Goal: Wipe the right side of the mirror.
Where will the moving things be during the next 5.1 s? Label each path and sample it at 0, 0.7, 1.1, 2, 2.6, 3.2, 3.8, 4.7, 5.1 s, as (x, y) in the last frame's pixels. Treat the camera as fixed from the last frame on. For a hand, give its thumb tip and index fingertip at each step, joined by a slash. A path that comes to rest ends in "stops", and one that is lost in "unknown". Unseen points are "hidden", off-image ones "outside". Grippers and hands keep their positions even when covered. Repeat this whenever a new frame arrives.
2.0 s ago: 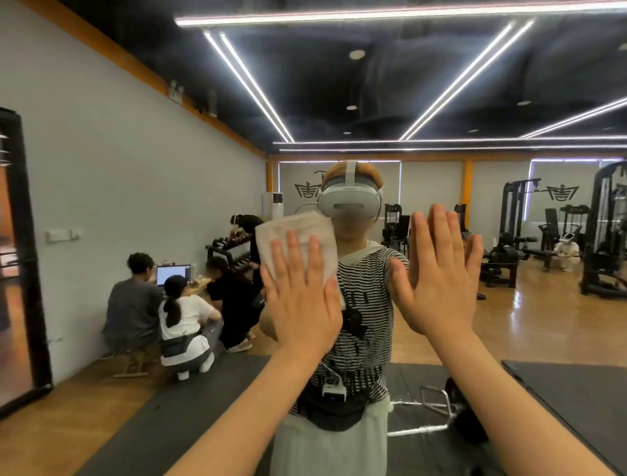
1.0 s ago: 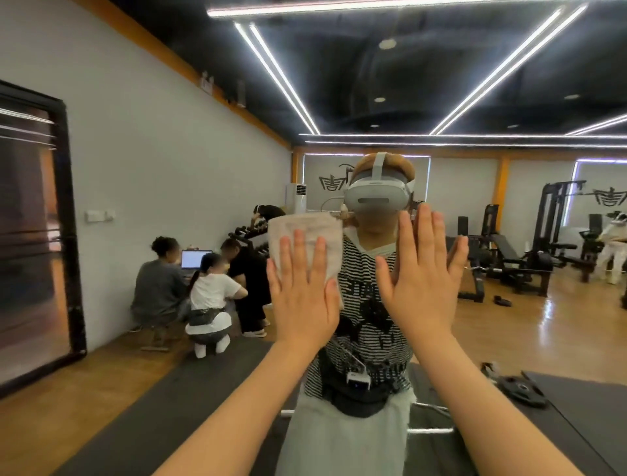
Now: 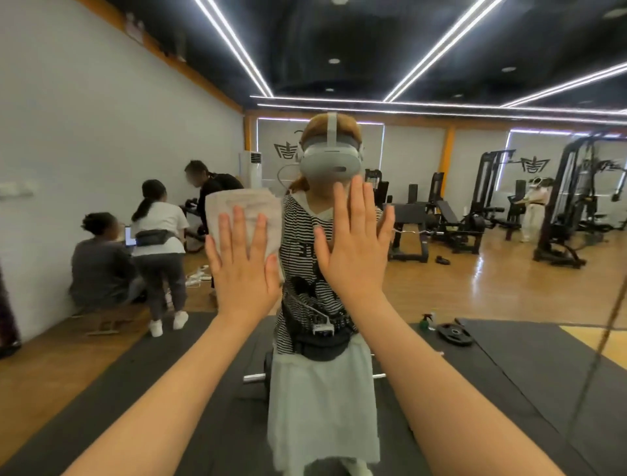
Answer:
folded white cloth: (244, 232) (243, 232) (356, 226) (358, 233) (413, 236) (414, 240) (439, 241) (457, 238) (502, 242)
left hand: (270, 248)/(255, 208) (279, 228)/(244, 196) (381, 236)/(372, 192) (380, 241)/(367, 202) (443, 242)/(422, 205) (437, 257)/(428, 208) (455, 250)/(442, 207) (475, 248)/(460, 205) (515, 260)/(514, 214)
right hand: (321, 221)/(346, 181) (463, 234)/(488, 192) (463, 234)/(486, 194) (466, 236)/(488, 194) (466, 236)/(491, 195) (491, 246)/(506, 200) (556, 247)/(582, 205) (553, 246)/(571, 206) (581, 248)/(586, 207)

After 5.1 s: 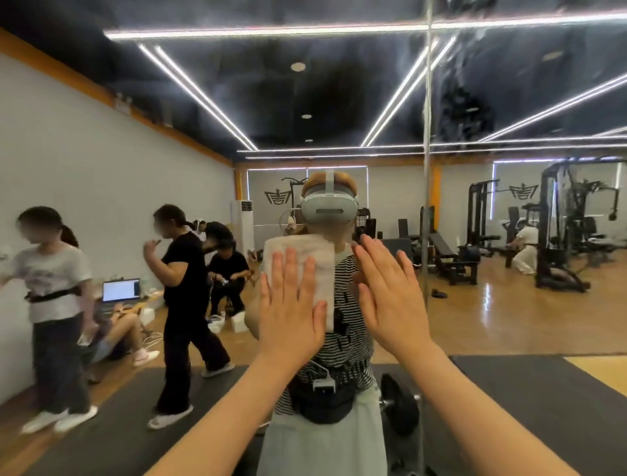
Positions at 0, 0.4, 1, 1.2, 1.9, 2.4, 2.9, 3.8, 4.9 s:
folded white cloth: (299, 278) (318, 281) (400, 305) (397, 306) (399, 318) (402, 324) (399, 320) (370, 324) (305, 335)
left hand: (319, 295)/(303, 250) (344, 296)/(321, 251) (411, 337)/(413, 289) (408, 333)/(412, 285) (416, 350)/(409, 301) (358, 386)/(364, 338) (263, 357)/(250, 316) (263, 362)/(251, 320) (263, 364)/(254, 318)
right hand: (359, 279)/(358, 240) (431, 265)/(447, 231) (436, 263)/(448, 232) (434, 264)/(448, 231) (428, 270)/(446, 232) (397, 333)/(402, 294) (358, 321)/(402, 289) (337, 330)/(364, 297) (282, 343)/(299, 310)

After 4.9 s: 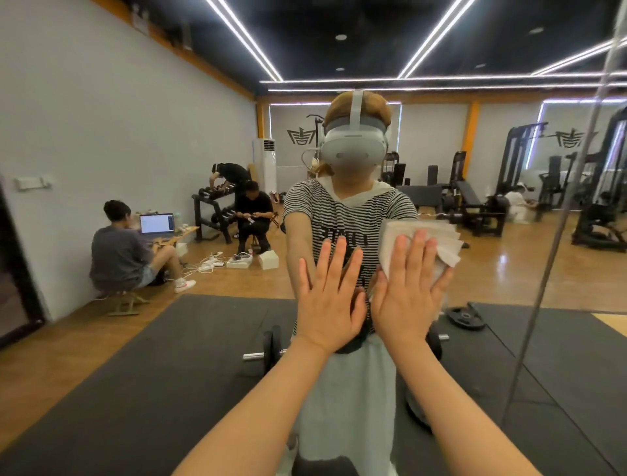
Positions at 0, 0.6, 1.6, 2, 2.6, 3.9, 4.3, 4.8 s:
folded white cloth: (418, 259) (417, 260) (418, 273) (306, 257) (264, 255) (276, 268) (280, 271) (206, 267)
left hand: (358, 287)/(354, 240) (204, 274)/(186, 231) (204, 273)/(184, 230) (204, 276)/(183, 233) (206, 276)/(185, 234) (191, 288)/(187, 241) (77, 274)/(62, 231) (78, 272)/(60, 231)
right hand: (388, 266)/(413, 232) (393, 267)/(414, 232) (391, 272)/(426, 246) (293, 281)/(292, 239) (249, 278)/(244, 233) (253, 281)/(263, 243) (257, 278)/(274, 244) (176, 266)/(206, 239)

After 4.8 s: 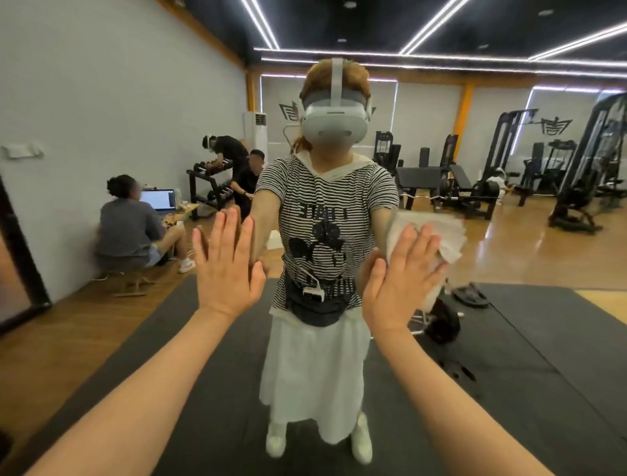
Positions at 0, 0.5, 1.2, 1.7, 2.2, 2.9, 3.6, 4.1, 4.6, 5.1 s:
folded white cloth: (424, 251) (467, 258) (432, 243) (345, 247) (381, 249) (358, 256) (312, 257) (310, 256) (257, 252) (304, 259)
left hand: (256, 254)/(242, 209) (255, 255)/(242, 210) (257, 257)/(246, 211) (257, 256)/(246, 210) (257, 257)/(243, 212) (257, 257)/(245, 211) (187, 271)/(182, 223) (75, 243)/(52, 203) (71, 240)/(43, 199) (68, 240)/(41, 200)
right hand: (383, 250)/(416, 222) (435, 261)/(458, 232) (402, 254)/(416, 221) (316, 261)/(329, 220) (344, 254)/(373, 220) (329, 270)/(340, 231) (292, 273)/(296, 236) (289, 269)/(295, 233) (225, 253)/(253, 223) (282, 267)/(300, 239)

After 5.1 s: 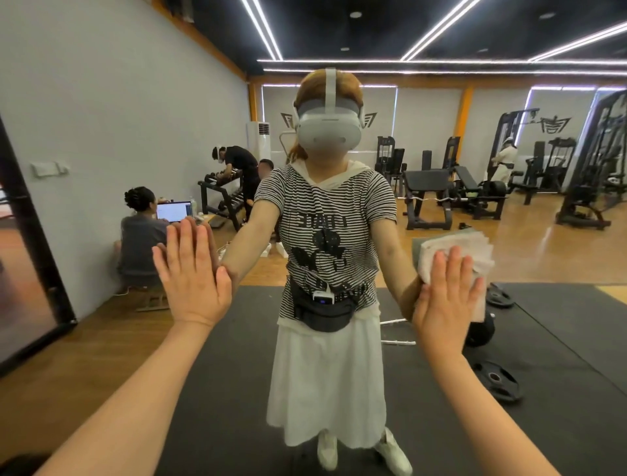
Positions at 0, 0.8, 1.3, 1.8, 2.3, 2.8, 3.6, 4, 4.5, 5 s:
folded white cloth: (456, 268) (458, 270) (325, 266) (402, 263) (404, 265) (401, 265) (385, 274) (340, 273) (253, 272) (303, 271)
left hand: (217, 258)/(192, 219) (218, 259)/(194, 216) (216, 258)/(190, 218) (216, 261)/(189, 218) (215, 259)/(190, 220) (219, 254)/(189, 221) (217, 261)/(197, 219) (116, 275)/(113, 233) (115, 274)/(104, 231) (116, 274)/(99, 231)
right hand: (430, 277)/(448, 248) (431, 276)/(448, 249) (297, 285)/(313, 246) (379, 276)/(394, 241) (377, 278)/(395, 246) (374, 283)/(389, 249) (339, 276)/(380, 247) (303, 275)/(336, 249) (215, 272)/(252, 247) (277, 271)/(307, 248)

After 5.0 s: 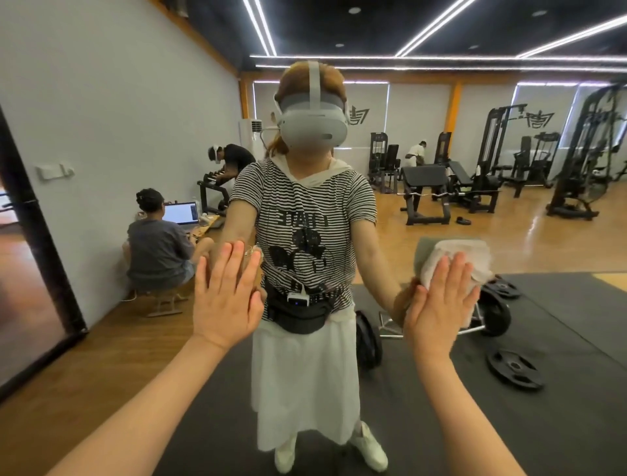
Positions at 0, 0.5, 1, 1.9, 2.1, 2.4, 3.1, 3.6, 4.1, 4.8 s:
folded white cloth: (456, 275) (353, 272) (294, 278) (376, 282) (376, 283) (374, 282) (377, 287) (315, 290) (327, 289) (270, 287)
left hand: (256, 284)/(254, 241) (258, 287)/(256, 243) (258, 286)/(254, 244) (255, 286)/(253, 243) (254, 298)/(253, 246) (192, 351)/(213, 304) (96, 285)/(76, 241) (97, 288)/(66, 242) stops
right hand: (427, 276)/(452, 251) (335, 286)/(350, 249) (274, 302)/(282, 257) (354, 298)/(370, 263) (351, 300)/(367, 264) (347, 298)/(365, 265) (339, 293)/(371, 267) (276, 283)/(320, 264) (297, 288)/(332, 267) (246, 294)/(263, 264)

